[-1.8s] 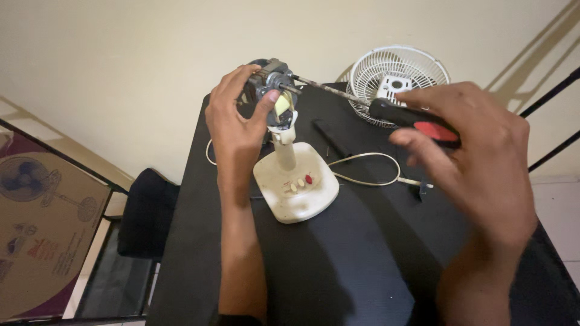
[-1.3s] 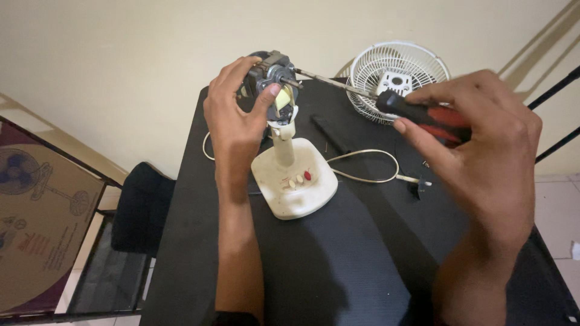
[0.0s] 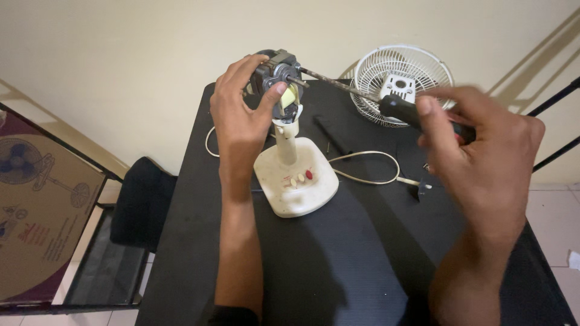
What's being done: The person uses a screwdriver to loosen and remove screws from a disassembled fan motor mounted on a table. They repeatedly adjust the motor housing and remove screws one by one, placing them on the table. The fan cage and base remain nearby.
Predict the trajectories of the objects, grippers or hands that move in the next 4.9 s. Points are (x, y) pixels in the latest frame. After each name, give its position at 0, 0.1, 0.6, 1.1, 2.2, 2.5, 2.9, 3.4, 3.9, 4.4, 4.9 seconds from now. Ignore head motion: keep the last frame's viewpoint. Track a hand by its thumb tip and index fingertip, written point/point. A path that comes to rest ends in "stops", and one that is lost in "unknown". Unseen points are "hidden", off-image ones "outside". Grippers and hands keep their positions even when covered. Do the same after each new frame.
right hand: (421, 95)/(427, 85) (417, 110)/(448, 74) (424, 106)/(418, 98) (413, 106)/(429, 88) (420, 111)/(431, 96) (412, 120)/(427, 92) (407, 118)/(428, 94) (425, 101)/(434, 101) (412, 121)/(429, 95) (401, 131)/(405, 106) (406, 115)/(425, 103)

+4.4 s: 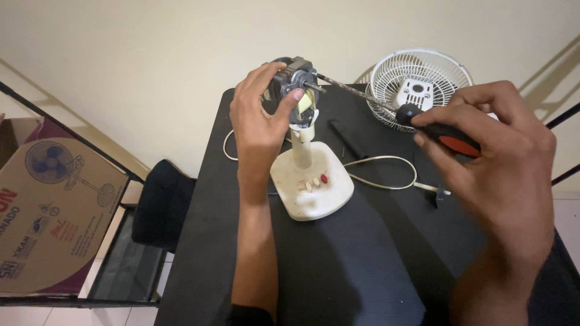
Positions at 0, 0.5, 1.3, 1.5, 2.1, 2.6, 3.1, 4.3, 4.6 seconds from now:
right hand: (417, 136)/(421, 111) (423, 120)/(441, 108) (426, 123)/(447, 103) (421, 124)/(446, 99) (418, 131)/(434, 103) (421, 129)/(431, 103) (420, 142)/(432, 116) (457, 105)/(441, 95) (439, 119)/(445, 105)

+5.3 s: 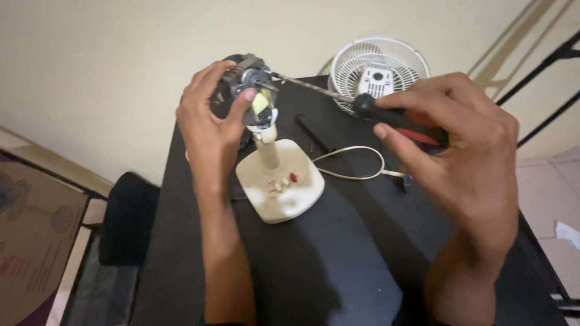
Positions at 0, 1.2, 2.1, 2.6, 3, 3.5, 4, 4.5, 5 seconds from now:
black and red screwdriver: (369, 107) (371, 105) (370, 109) (401, 89) (309, 74) (303, 74) (303, 70) (327, 107) (317, 134)
right hand: (377, 125)/(384, 95) (364, 129)/(382, 85) (397, 105)/(396, 104) (444, 73)/(423, 82) (336, 84)/(314, 73) (277, 75)/(287, 92) (275, 83)/(290, 81) (312, 113)/(310, 114) (314, 141)/(320, 136)

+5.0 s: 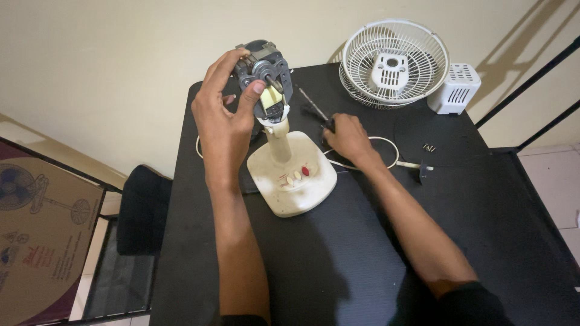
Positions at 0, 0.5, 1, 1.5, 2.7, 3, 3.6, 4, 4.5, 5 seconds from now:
black and red screwdriver: (330, 124) (321, 128) (334, 119) (358, 168) (360, 169) (358, 168) (366, 156) (388, 162) (319, 162) (328, 157)
left hand: (266, 78)/(246, 52) (264, 79)/(245, 48) (261, 82)/(242, 47) (269, 78)/(248, 46) (270, 79)/(249, 46) (270, 79)/(249, 46) (268, 79)/(248, 48) (259, 82)/(235, 43) (233, 79)/(229, 46) (248, 81)/(239, 56)
right hand: (326, 131)/(333, 127) (322, 136)/(330, 129) (328, 126)/(332, 120) (352, 176)/(358, 171) (351, 183)/(357, 170) (350, 179)/(359, 172) (351, 164)/(362, 158) (393, 161)/(354, 144) (318, 168)/(297, 147) (327, 166)/(314, 147)

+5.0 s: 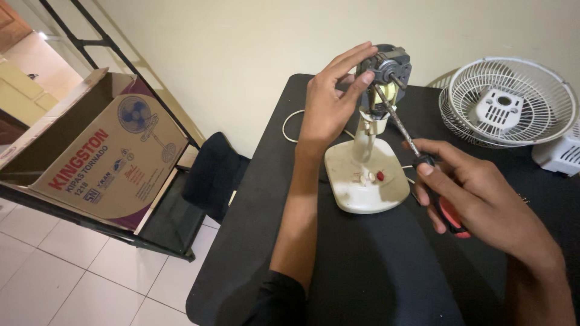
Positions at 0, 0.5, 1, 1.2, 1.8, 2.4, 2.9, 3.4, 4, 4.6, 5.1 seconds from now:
black and red screwdriver: (424, 163) (425, 164) (425, 164) (427, 164) (427, 166) (428, 166) (433, 168) (475, 144) (487, 126) (485, 128) (498, 131)
fan motor on white stand: (384, 78) (384, 77) (388, 77) (387, 77) (388, 79) (387, 78) (388, 77) (390, 76) (395, 74) stops
motor bracket screw: (375, 84) (374, 82) (378, 84) (377, 83) (379, 85) (381, 83) (383, 82) (388, 80) (391, 79) (394, 78) (399, 77)
right hand: (423, 171)/(410, 150) (429, 170)/(413, 150) (427, 169)/(404, 151) (427, 164)/(406, 148) (428, 167)/(409, 151) (429, 170)/(402, 148) (429, 172)/(419, 145) (475, 158)/(491, 107) (500, 129)/(508, 146) (488, 149)/(516, 135) (561, 119)/(537, 144)

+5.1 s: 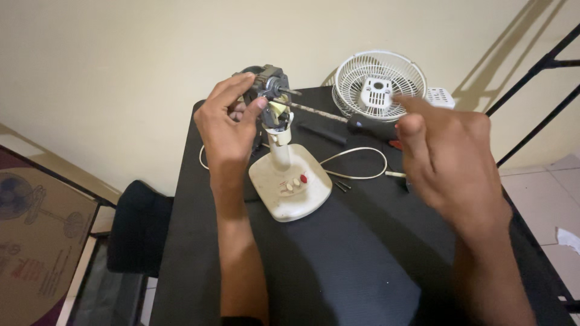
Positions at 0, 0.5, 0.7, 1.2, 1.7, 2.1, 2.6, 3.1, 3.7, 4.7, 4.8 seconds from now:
black and red screwdriver: (362, 125) (363, 119) (368, 119) (361, 123) (371, 111) (370, 117) (370, 118) (365, 122) (366, 123) (364, 126) (362, 121)
right hand: (395, 107)/(393, 127) (367, 138)/(389, 108) (381, 124)/(396, 106) (365, 145)/(379, 124) (392, 112)/(397, 98) (403, 102)/(397, 104) (385, 138)/(394, 109) (393, 132)/(387, 115) (381, 138)/(387, 111) (396, 124)/(386, 111) (389, 125)/(390, 106)

